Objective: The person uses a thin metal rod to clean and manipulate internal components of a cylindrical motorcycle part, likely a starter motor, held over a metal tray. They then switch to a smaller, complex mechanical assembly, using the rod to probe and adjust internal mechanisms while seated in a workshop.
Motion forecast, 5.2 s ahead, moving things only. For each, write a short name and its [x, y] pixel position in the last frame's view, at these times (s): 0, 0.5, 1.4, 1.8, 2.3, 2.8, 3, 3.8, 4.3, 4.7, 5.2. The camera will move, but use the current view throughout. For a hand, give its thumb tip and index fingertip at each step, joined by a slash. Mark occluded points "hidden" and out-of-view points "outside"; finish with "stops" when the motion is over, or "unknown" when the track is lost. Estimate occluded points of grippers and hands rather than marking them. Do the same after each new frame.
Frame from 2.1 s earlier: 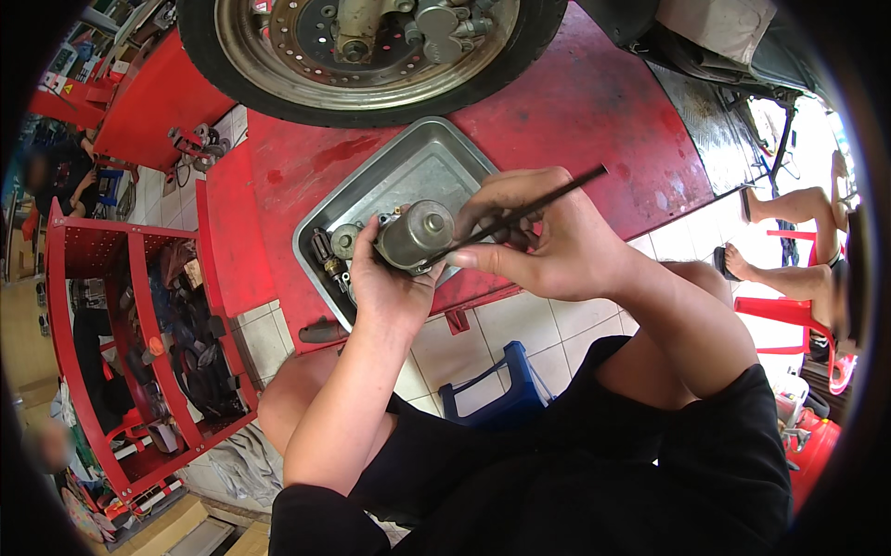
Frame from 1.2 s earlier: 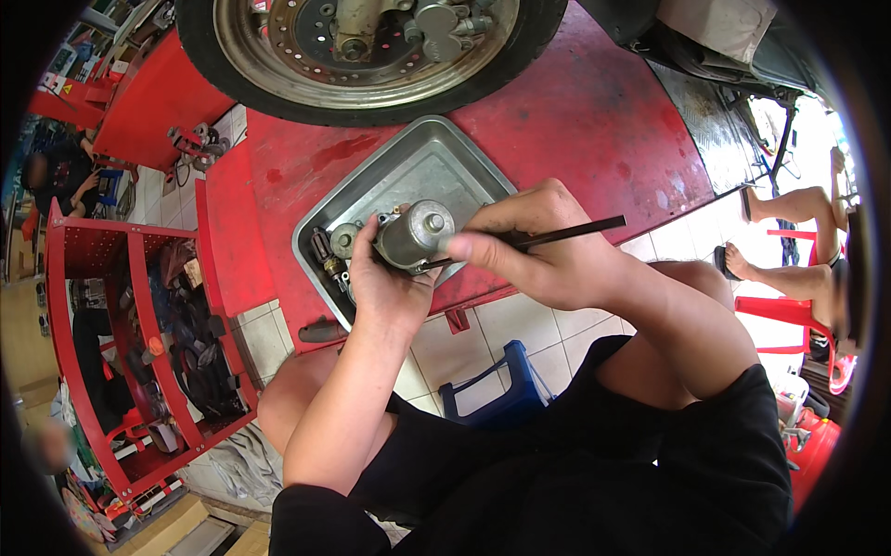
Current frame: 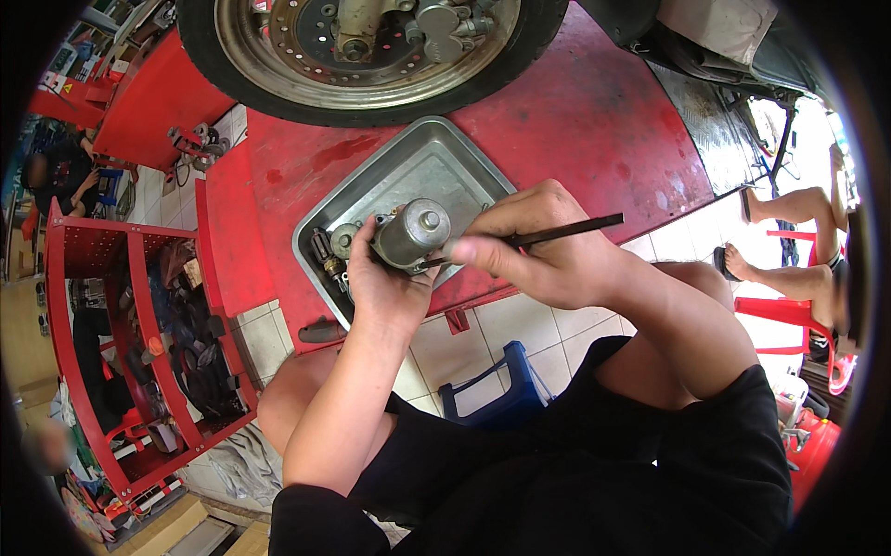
thin dark metal screwdriver rod: [523, 240] [528, 255] [524, 265] [460, 259] [460, 252] [465, 248] [465, 249] [480, 232] [528, 187] [526, 193] [489, 236]
cylindrical starter motor housing: [415, 231] [414, 230] [415, 229] [426, 227] [428, 223] [435, 224] [430, 228] [428, 228] [349, 210] [356, 212] [396, 233]
starter motor end cap with brush holder: [386, 254] [385, 254] [383, 249] [392, 243] [392, 245] [396, 246] [390, 248] [388, 249] [336, 245] [343, 248] [358, 227]
left hand: [370, 218]/[401, 208] [369, 218]/[398, 208] [366, 216]/[394, 208] [372, 218]/[406, 201] [372, 219]/[406, 198] [378, 219]/[410, 202] [374, 220]/[404, 203] [373, 218]/[400, 204] [308, 214]/[328, 199] [312, 218]/[337, 197] [338, 210]/[377, 189]
right hand: [475, 258]/[459, 236] [472, 265]/[448, 234] [471, 268]/[490, 264] [433, 281]/[455, 263] [428, 272]/[442, 247] [432, 269]/[436, 248] [432, 270]/[443, 255] [436, 269]/[451, 263] [505, 207]/[505, 190] [503, 211]/[508, 195] [450, 295]/[441, 178]

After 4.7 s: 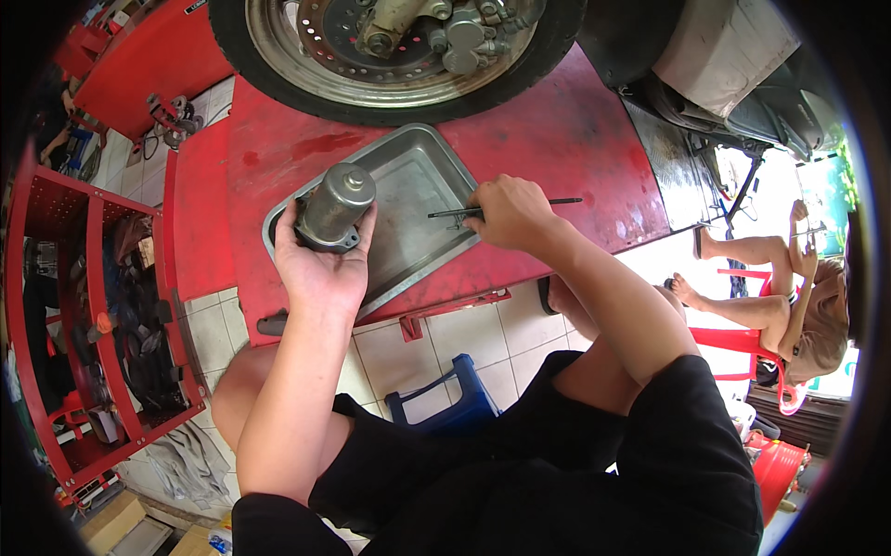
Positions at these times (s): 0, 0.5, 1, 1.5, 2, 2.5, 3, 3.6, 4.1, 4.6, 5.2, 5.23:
thin dark metal screwdriver rod: [498, 208] [479, 237] [492, 282] [624, 197] [545, 203] [534, 194] [530, 194] [506, 213] [520, 213] [669, 194] [652, 153] [652, 150]
cylindrical starter motor housing: [338, 203] [379, 227] [433, 241] [538, 175] [512, 162] [482, 169] [465, 190] [442, 226] [452, 227] [674, 144] [610, 113] [610, 111]
starter motor end cap with brush holder: [319, 238] [342, 217] [386, 218] [303, 214] [320, 208] [366, 208] [398, 241] hidden hidden [392, 239] stops
motor armature with shaft: hidden hidden hidden [457, 184] [476, 154] [435, 174] [450, 197] [410, 235] [418, 242] [302, 240] [420, 183] [417, 177]
left hand: [294, 202]/[321, 186] [325, 197]/[367, 181] [359, 193]/[406, 184] [269, 197]/[297, 176] [277, 185]/[313, 161] [381, 196]/[375, 191] [415, 242]/[399, 211] [401, 258]/[393, 244] [400, 259]/[393, 258] [280, 275]/[284, 289] [370, 186]/[375, 203] [372, 182]/[377, 198]
right hand: [475, 223]/[481, 209] [435, 290]/[440, 177] [436, 276]/[457, 207] [545, 192]/[558, 151] [544, 135]/[532, 164] [508, 147]/[491, 165] [486, 169]/[479, 192] [457, 209]/[479, 236] [471, 210]/[482, 239] [691, 145]/[678, 147] [652, 110]/[612, 119] [650, 107]/[610, 115]

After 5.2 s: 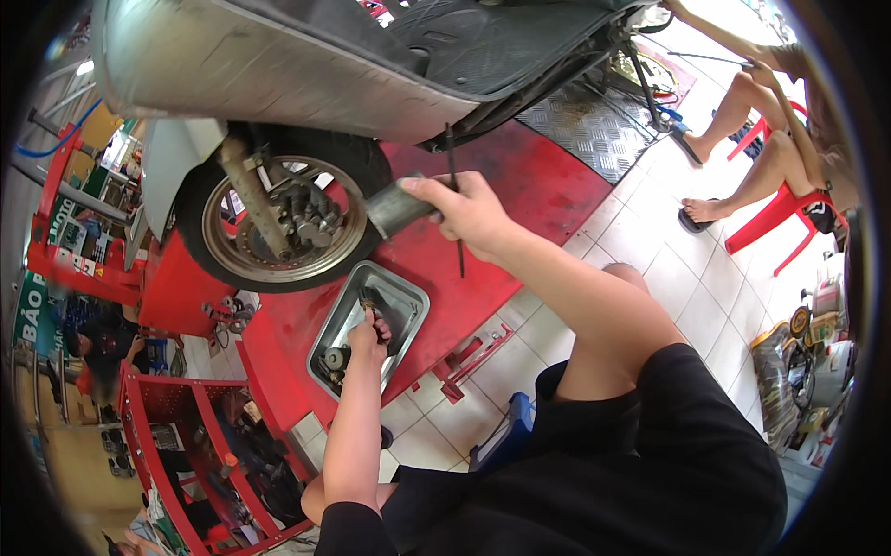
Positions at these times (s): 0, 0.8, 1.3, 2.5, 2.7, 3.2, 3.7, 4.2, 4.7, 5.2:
thin dark metal screwdriver rod: [455, 195] [471, 189] [467, 208] [436, 246] [435, 242] [444, 241] [442, 242] [447, 241] [425, 247] [411, 290]
cylindrical starter motor housing: [398, 208] [434, 192] [423, 207] [369, 277] [352, 288] [354, 291] [360, 295] [368, 297] stops
starter motor end cap with brush holder: [385, 342] [385, 342] [385, 342] [385, 342] [385, 342] [385, 342] [385, 342] [386, 340] [363, 334] [339, 342]
motor armature with shaft: [369, 302] [378, 284] [386, 284] stops
left hand: [370, 307]/[378, 316] [393, 290]/[396, 303] [381, 269]/[371, 263] [381, 290]/[363, 278] [367, 286]/[350, 283] [367, 292]/[349, 291] [379, 294]/[359, 297] [394, 345]/[363, 325] [363, 327]/[366, 323] [312, 340]/[348, 324]
right hand: [411, 183]/[415, 200] [423, 178]/[431, 199] [416, 187]/[426, 209] [409, 263]/[432, 246] [412, 254]/[431, 237] [420, 254]/[437, 241] [420, 256]/[434, 240] [429, 255]/[436, 234] [418, 255]/[429, 250] [401, 300]/[408, 293]

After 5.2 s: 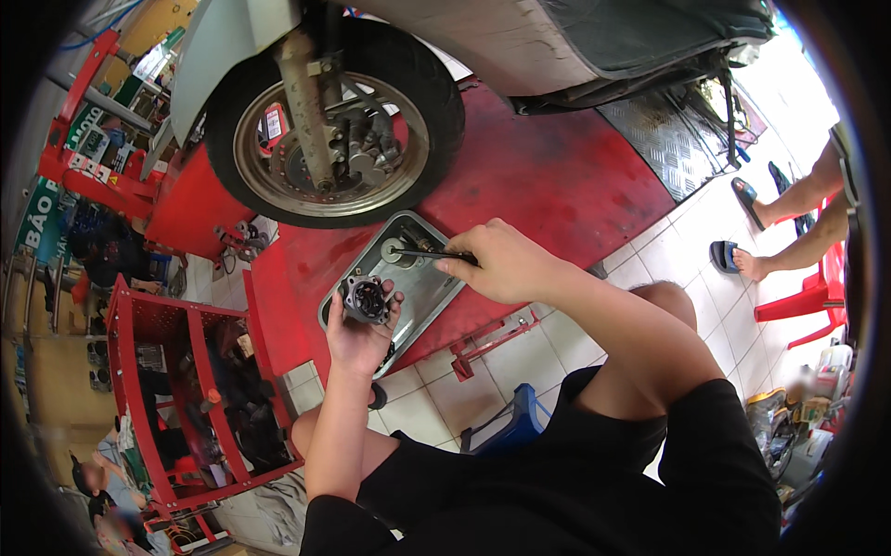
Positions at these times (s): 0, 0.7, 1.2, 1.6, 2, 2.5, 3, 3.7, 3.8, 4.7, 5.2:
thin dark metal screwdriver rod: [459, 256] [425, 288] [417, 301] [415, 270] [419, 283] [428, 307] [431, 307] [429, 318] stops
starter motor end cap with brush holder: [366, 299] [273, 283] [286, 293] [285, 297] [261, 298] [278, 300] [287, 300] [304, 297] [304, 297] [313, 288] [314, 287]
left hand: [331, 289]/[375, 278] [332, 291]/[374, 270] [329, 302]/[374, 278] [330, 304]/[373, 282] [318, 305]/[354, 280] [319, 306]/[359, 281] [323, 307]/[365, 280] [333, 323]/[364, 287] stops
right hand: [448, 265]/[453, 258] [428, 296]/[425, 286] [422, 309]/[422, 301] [429, 273]/[407, 277] [433, 300]/[416, 277] [458, 312]/[436, 300] [461, 312]/[437, 301] [459, 337]/[444, 315] [460, 336]/[445, 316] [461, 341]/[447, 318] [462, 337]/[453, 319]

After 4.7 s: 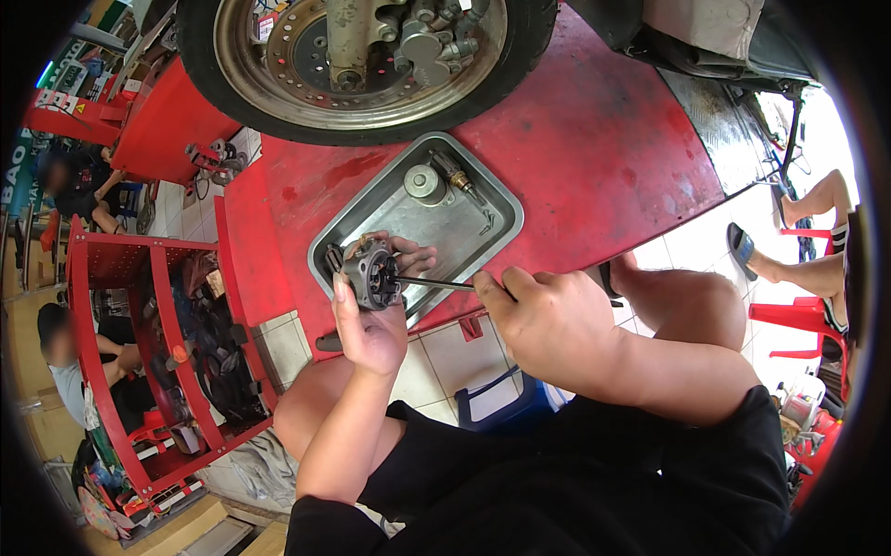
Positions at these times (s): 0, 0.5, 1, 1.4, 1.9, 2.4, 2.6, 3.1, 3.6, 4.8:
thin dark metal screwdriver rod: [471, 288] [472, 287] [484, 255] [496, 235] [474, 260] [475, 253] [470, 238] [473, 243] [466, 254] [454, 296]
starter motor end cap with brush holder: [372, 275] [376, 274] [363, 253] [373, 261] [371, 236] [382, 252] [389, 258] [384, 251] [391, 269] [359, 263]
left hand: [332, 283]/[382, 233] [338, 282]/[384, 233] [310, 242]/[371, 218] [329, 230]/[368, 219] [316, 234]/[358, 196] [344, 258]/[383, 208] [375, 255]/[391, 230] [308, 240]/[379, 218] [361, 247]/[404, 224] [289, 251]/[346, 222]
right hand: [514, 318]/[498, 285] [516, 312]/[504, 286] [516, 271]/[515, 257] [522, 250]/[519, 238] [504, 272]/[501, 254] [507, 264]/[494, 246] [506, 256]/[489, 232] [504, 261]/[493, 241] [501, 268]/[491, 250] [483, 313]/[480, 306]

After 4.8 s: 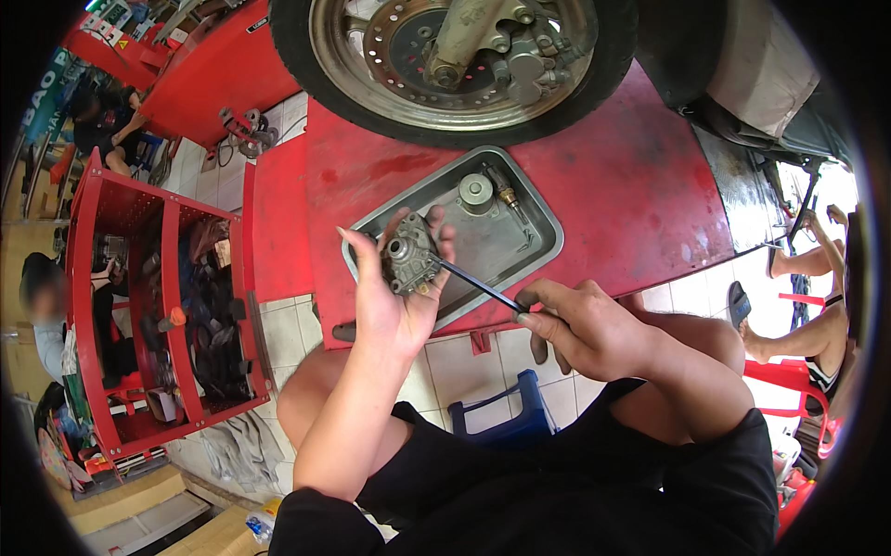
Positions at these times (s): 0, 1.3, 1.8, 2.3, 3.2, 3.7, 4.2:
thin dark metal screwdriver rod: [504, 300] [487, 312] [486, 326] [486, 299] [495, 335] [510, 329] [521, 315]
starter motor end cap with brush holder: [409, 254] [379, 251] [378, 245] [396, 231] [417, 239] [435, 223] [445, 221]
left hand: [340, 228]/[404, 212] [318, 230]/[374, 203] [329, 227]/[364, 201] [354, 212]/[381, 191] [387, 217]/[413, 199] [404, 201]/[429, 184] [413, 196]/[441, 183]
right hand: [531, 320]/[525, 314] [509, 324]/[507, 326] [500, 320]/[482, 353] [490, 311]/[491, 318] [496, 355]/[482, 342] [506, 344]/[494, 334] [520, 334]/[505, 321]

